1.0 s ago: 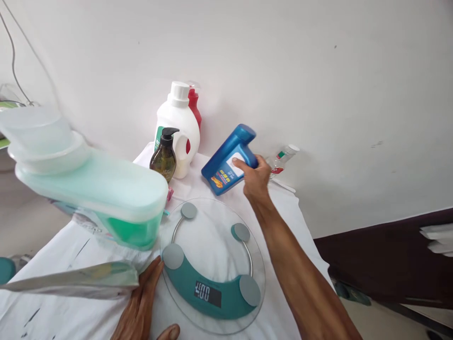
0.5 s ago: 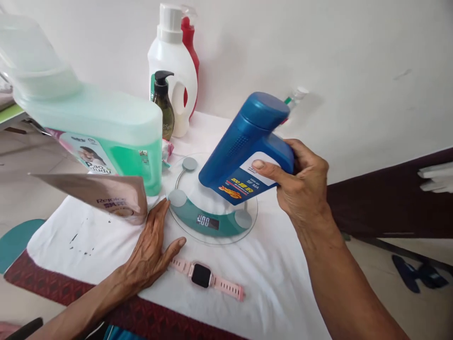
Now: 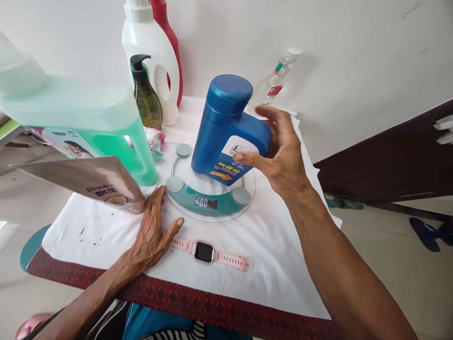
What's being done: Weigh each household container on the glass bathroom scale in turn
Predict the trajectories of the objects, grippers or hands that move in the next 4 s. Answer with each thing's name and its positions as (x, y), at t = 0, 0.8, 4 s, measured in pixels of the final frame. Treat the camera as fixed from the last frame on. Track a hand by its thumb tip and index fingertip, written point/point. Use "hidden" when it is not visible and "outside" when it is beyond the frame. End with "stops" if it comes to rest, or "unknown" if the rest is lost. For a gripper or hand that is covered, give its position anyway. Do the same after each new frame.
blue plastic bottle: (228, 135) (260, 75) (260, 75)
dark olive pump bottle: (147, 96) (147, 96) (155, 86)
right hand: (237, 152)/(256, 117) (284, 169)/(271, 174) (135, 48)/(147, 49)

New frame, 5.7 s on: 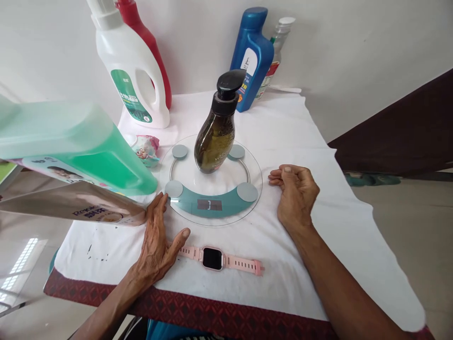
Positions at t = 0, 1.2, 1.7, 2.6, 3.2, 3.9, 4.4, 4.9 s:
dark olive pump bottle: (217, 127) (226, 133) (253, 105) (290, 67) stops
pack of wet wipes: (144, 149) (144, 149) (144, 149) (144, 149) (152, 133) (208, 162) stops
right hand: (284, 164)/(279, 168) (208, 131)/(230, 113) unknown

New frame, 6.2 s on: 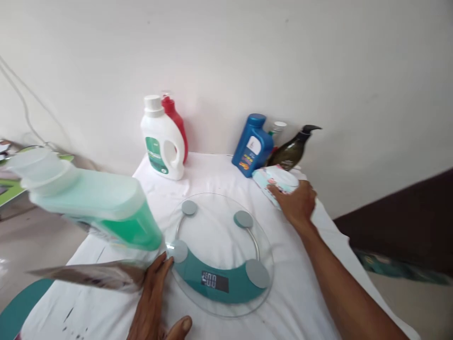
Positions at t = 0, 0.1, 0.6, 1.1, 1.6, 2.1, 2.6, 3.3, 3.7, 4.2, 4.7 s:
translucent jug of green detergent: (96, 206) (96, 206) (100, 213) (109, 211) (101, 210) stops
beige squeeze tube: (96, 276) (96, 276) (96, 276) (76, 257) (53, 283) outside (242, 198) (235, 199) stops
left hand: (176, 308)/(167, 263) (179, 316)/(165, 265) (181, 320)/(163, 266) (104, 245)/(97, 228) (71, 273)/(35, 255) outside (193, 280)/(191, 241) (190, 286)/(172, 234) (198, 308)/(177, 236) (201, 308)/(181, 229) (197, 296)/(180, 236)
right hand: (261, 185)/(286, 179) (258, 185)/(291, 176) (103, 222)/(121, 201) (109, 229)/(126, 211) (119, 236)/(145, 205) unknown

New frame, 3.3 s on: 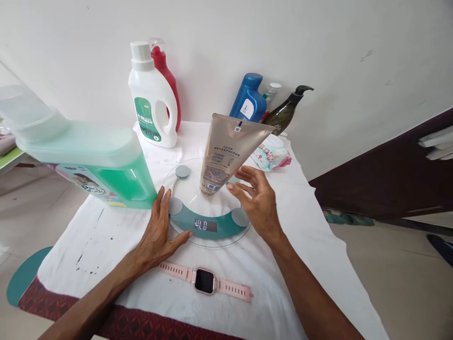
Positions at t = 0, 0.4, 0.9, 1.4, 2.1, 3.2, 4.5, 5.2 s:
translucent jug of green detergent: (92, 162) (92, 162) (92, 162) (92, 162) (92, 162) (105, 164) (254, 145) (270, 143)
beige squeeze tube: (229, 151) (229, 151) (229, 151) (229, 151) (224, 95) (225, 99) stops
left hand: (188, 229)/(171, 189) (195, 244)/(176, 190) (198, 243)/(179, 184) (194, 237)/(178, 190) (196, 231)/(177, 190) (199, 248)/(176, 191) (198, 243)/(176, 189) (198, 243)/(178, 188)
right hand: (227, 185)/(240, 169) (258, 195)/(256, 191) (270, 193)/(263, 197) (232, 182)/(255, 155) (221, 97)/(228, 95) (99, 179)/(115, 171) (254, 156)/(261, 177) (288, 200)/(281, 203)

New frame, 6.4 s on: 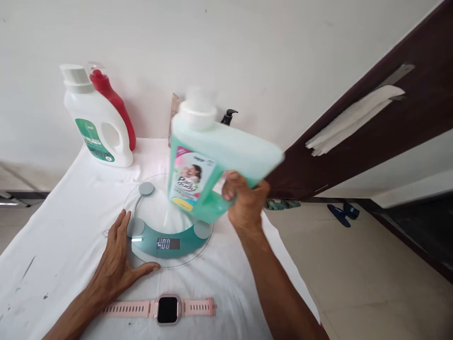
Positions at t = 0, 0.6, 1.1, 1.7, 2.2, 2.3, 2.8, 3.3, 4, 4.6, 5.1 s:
translucent jug of green detergent: (216, 165) (251, 168) (247, 161) stops
white jug with green label: (96, 121) (96, 121) (96, 121) (99, 131) (113, 113) (131, 119) (179, 178) (179, 168) (181, 167) (181, 167) (168, 173)
left hand: (155, 258)/(129, 213) (156, 260)/(129, 213) (161, 270)/(125, 216) (164, 273)/(125, 217) (162, 274)/(123, 216) (161, 273)/(123, 215) (158, 271)/(127, 216) (158, 270)/(130, 214) (159, 268)/(134, 213) (158, 264)/(131, 214) (158, 259)/(126, 219)
right hand: (222, 169)/(232, 191) (258, 167)/(261, 188) (218, 168)/(248, 156) (91, 126)/(111, 136) (105, 117)/(137, 138) (121, 129)/(152, 151) (186, 191)/(205, 213) (186, 204)/(197, 191) (214, 230)/(219, 251) (201, 222)/(215, 208) (177, 178)/(195, 193)

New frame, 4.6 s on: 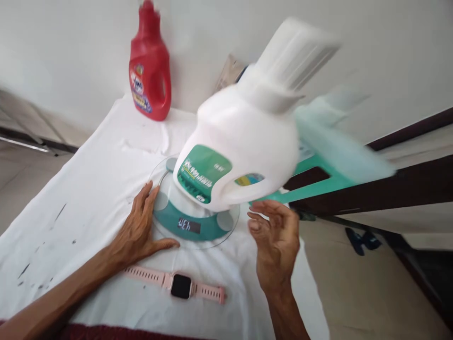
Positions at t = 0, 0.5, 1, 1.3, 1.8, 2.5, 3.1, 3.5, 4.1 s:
white jug with green label: (241, 142) (224, 149) (228, 92) (226, 103) (224, 107) (229, 98) stops
red detergent bottle: (149, 68) (149, 68) (149, 68) (149, 68) (149, 68) (167, 77) (202, 95) (251, 159) (239, 162)
left hand: (178, 240)/(160, 185) (176, 234)/(154, 189) (180, 229)/(155, 186) (180, 229)/(157, 186) (183, 238)/(154, 187) (160, 216)/(158, 188) (180, 248)/(153, 185) stops
right hand: (243, 214)/(259, 202) (237, 158)/(249, 181) (231, 81)/(245, 95) (229, 93)/(240, 107) (230, 95)/(263, 86) unknown

